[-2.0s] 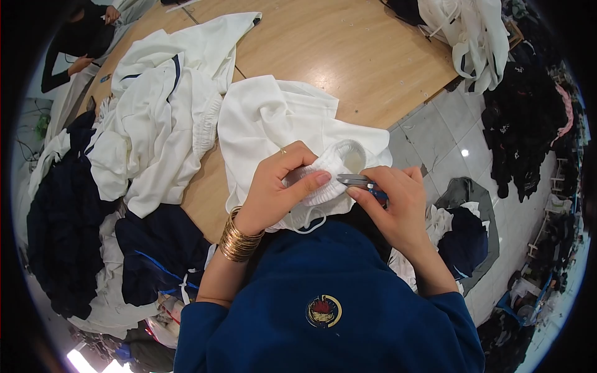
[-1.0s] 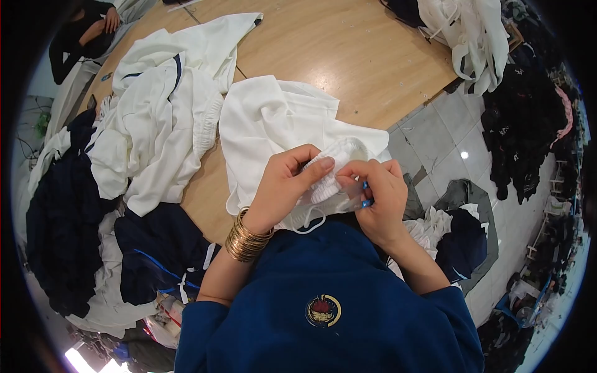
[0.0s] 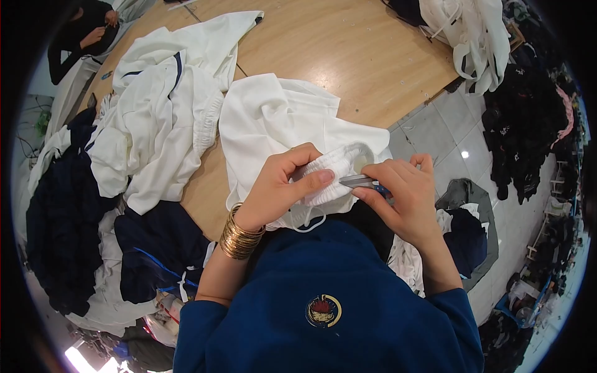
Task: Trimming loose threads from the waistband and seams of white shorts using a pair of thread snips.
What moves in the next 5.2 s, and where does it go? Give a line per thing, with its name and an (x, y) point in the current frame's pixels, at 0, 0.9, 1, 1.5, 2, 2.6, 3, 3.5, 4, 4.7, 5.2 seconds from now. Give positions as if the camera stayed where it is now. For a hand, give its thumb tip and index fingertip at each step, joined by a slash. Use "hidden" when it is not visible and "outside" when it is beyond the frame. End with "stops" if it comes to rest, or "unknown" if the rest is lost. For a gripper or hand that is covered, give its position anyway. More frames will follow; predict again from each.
white shorts: (294, 137) (292, 138) (293, 138) (297, 138) (295, 138) (312, 157) (312, 161) (303, 173) (305, 222) (497, 271) (466, 301)
blue-handled thread snips: (364, 183) (361, 186) (361, 187) (371, 212) (424, 161) (435, 149) (434, 151) (440, 147) (457, 151) hidden (516, 263)
left hand: (330, 175)/(329, 173) (332, 178)/(327, 177) (332, 179)/(327, 177) (328, 166)/(326, 176) (313, 163)/(310, 177) (215, 130)/(224, 126) (204, 135)/(216, 130) (201, 130)/(218, 118) (214, 123)/(240, 110) (288, 132)/(293, 115) (288, 133)/(292, 116)
right hand: (355, 192)/(370, 179) (355, 194)/(370, 182) (354, 194)/(369, 184) (349, 198)/(351, 180) (401, 145)/(403, 136) (416, 154)/(412, 138) (415, 158)/(409, 145) (423, 156)/(414, 144) (438, 156)/(433, 159) (541, 332)/(539, 332) (502, 290)/(502, 291)

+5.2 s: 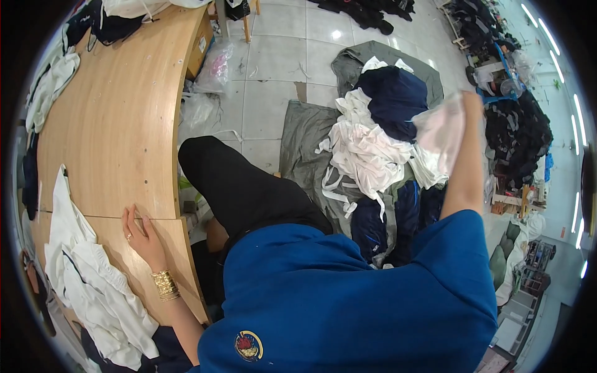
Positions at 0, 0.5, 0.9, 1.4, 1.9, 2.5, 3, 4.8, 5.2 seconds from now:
white shorts: (438, 135) (416, 150) hidden hidden hidden hidden hidden hidden hidden
white shorts: (121, 312) (121, 312) (121, 312) (108, 305) (135, 297) (115, 237) (83, 219) (111, 225) (114, 219)
blue-handled thread snips: (437, 62) (279, 80) (241, 89) (198, 106) (94, 196) (58, 102) (140, 86) (165, 216) (167, 214)
left hand: (143, 217)/(132, 206) (153, 258)/(148, 250) (134, 310)/(126, 308) (91, 279)/(88, 273) (76, 297)/(57, 260) (79, 267)/(73, 254) (111, 294)/(91, 282) (158, 266)/(164, 263) (200, 271)/(202, 271)
right hand: (459, 92)/(461, 93) (270, 84)/(269, 77) (231, 95)/(236, 93) (188, 121)/(187, 118) (95, 219)/(71, 194) (61, 101)/(51, 98) (150, 87)/(129, 88) (167, 230)/(157, 209) (169, 226)/(160, 208)

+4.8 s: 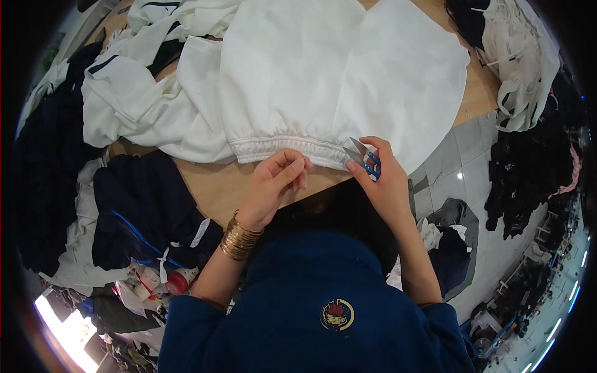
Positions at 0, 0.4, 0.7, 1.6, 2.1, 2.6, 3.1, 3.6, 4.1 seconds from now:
blue-handled thread snips: (365, 158) (364, 157) (357, 155) (346, 155) (348, 155) (356, 152) (350, 155) (352, 152) (382, 160)
left hand: (302, 161)/(305, 165) (309, 211)/(306, 209) (318, 155)/(314, 145) (309, 168)/(311, 165) (310, 155)/(320, 159) (311, 157)/(321, 159) stops
right hand: (350, 164)/(365, 143) (351, 162)/(364, 145) (347, 158)/(360, 139) (342, 161)/(352, 147) (343, 162)/(352, 148) (347, 159)/(359, 145) (345, 161)/(355, 146) (343, 159)/(353, 145) (356, 155)/(367, 140)

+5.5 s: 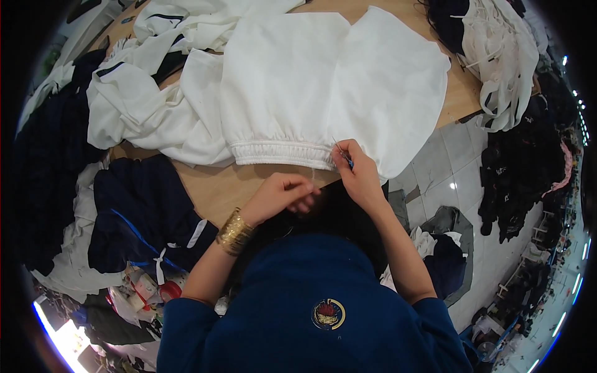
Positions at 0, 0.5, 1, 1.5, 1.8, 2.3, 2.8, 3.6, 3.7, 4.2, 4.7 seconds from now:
blue-handled thread snips: (344, 156) (343, 163) (336, 169) (335, 162) (332, 157) (334, 161) (338, 156) (342, 166) (340, 167) (338, 168) (353, 176)
left hand: (308, 181)/(314, 182) (317, 154)/(320, 145) (304, 159)/(303, 157) (305, 159)/(305, 157) (308, 160)/(306, 158) (309, 160)/(306, 159) (354, 232)/(350, 228) (304, 157)/(313, 161) stops
right hand: (334, 157)/(337, 152) (332, 164)/(337, 158) (334, 167)/(348, 160) (330, 168)/(341, 158) (328, 162)/(339, 153) (330, 165)/(341, 157) (324, 159)/(337, 153) (336, 174)/(349, 161) (333, 173)/(346, 159) (331, 174)/(344, 162) (329, 172)/(333, 155)

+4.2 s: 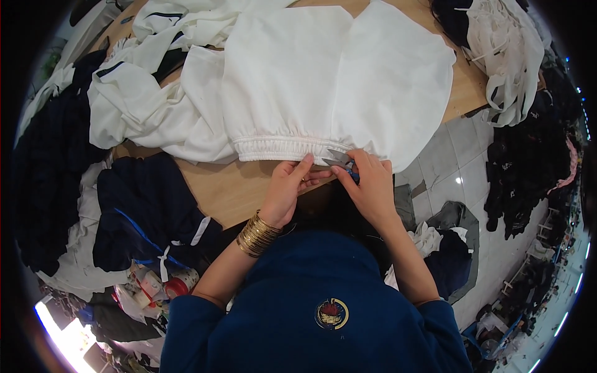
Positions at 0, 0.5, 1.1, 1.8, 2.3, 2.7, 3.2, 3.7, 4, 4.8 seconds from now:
blue-handled thread snips: (343, 163) (358, 171) (348, 170) (353, 150) (345, 157) (342, 155) (355, 153) (328, 166) (349, 159) (352, 162)
left hand: (309, 155)/(320, 159) (309, 156)/(320, 161) (312, 159)/(322, 164) (321, 144)/(322, 140) (322, 139)/(318, 139) (321, 137)/(318, 137) (330, 197)/(321, 204) (302, 148)/(314, 153) (310, 153)/(319, 152) (310, 155)/(322, 154)
right hand: (336, 169)/(349, 157) (334, 168)/(338, 150) (339, 168)/(341, 160) (344, 156)/(352, 142) (339, 161)/(352, 159) (337, 158)/(350, 157) (346, 154)/(360, 149) (328, 169)/(340, 156) (338, 167)/(352, 154) (341, 168)/(356, 158)

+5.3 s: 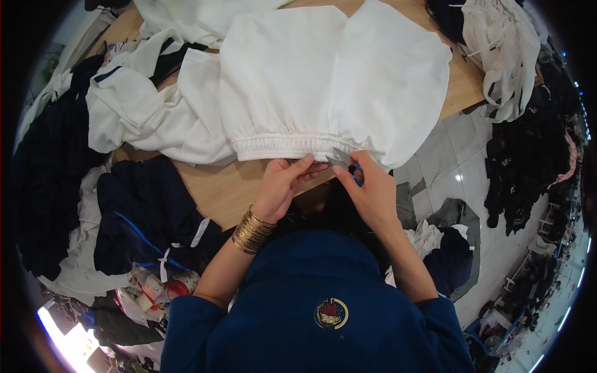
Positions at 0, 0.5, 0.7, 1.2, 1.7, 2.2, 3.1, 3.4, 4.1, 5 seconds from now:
white shorts: (331, 87) (331, 87) (331, 87) (331, 87) (330, 87) (332, 88) (331, 87) (332, 86) (332, 84) (355, 95)
blue-handled thread snips: (347, 164) (344, 164) (357, 158) (348, 165) (356, 173) (350, 171) (356, 171) (347, 170) (368, 145) (368, 156)
left hand: (308, 155)/(318, 153) (309, 154)/(320, 156) (309, 154)/(319, 152) (306, 155)/(318, 157) (324, 164)/(333, 167) (317, 171)/(322, 176) (311, 200)/(307, 208) (300, 189)/(302, 177) (296, 145)/(314, 130) (341, 147)/(344, 153)
right hand: (336, 168)/(352, 162) (333, 167)/(342, 169) (348, 159)/(348, 159) (335, 167)/(340, 156) (343, 170)/(351, 163) (340, 175)/(352, 163) (343, 168)/(356, 160) (347, 169)/(349, 149) (359, 149)/(365, 145) (352, 154)/(363, 146)

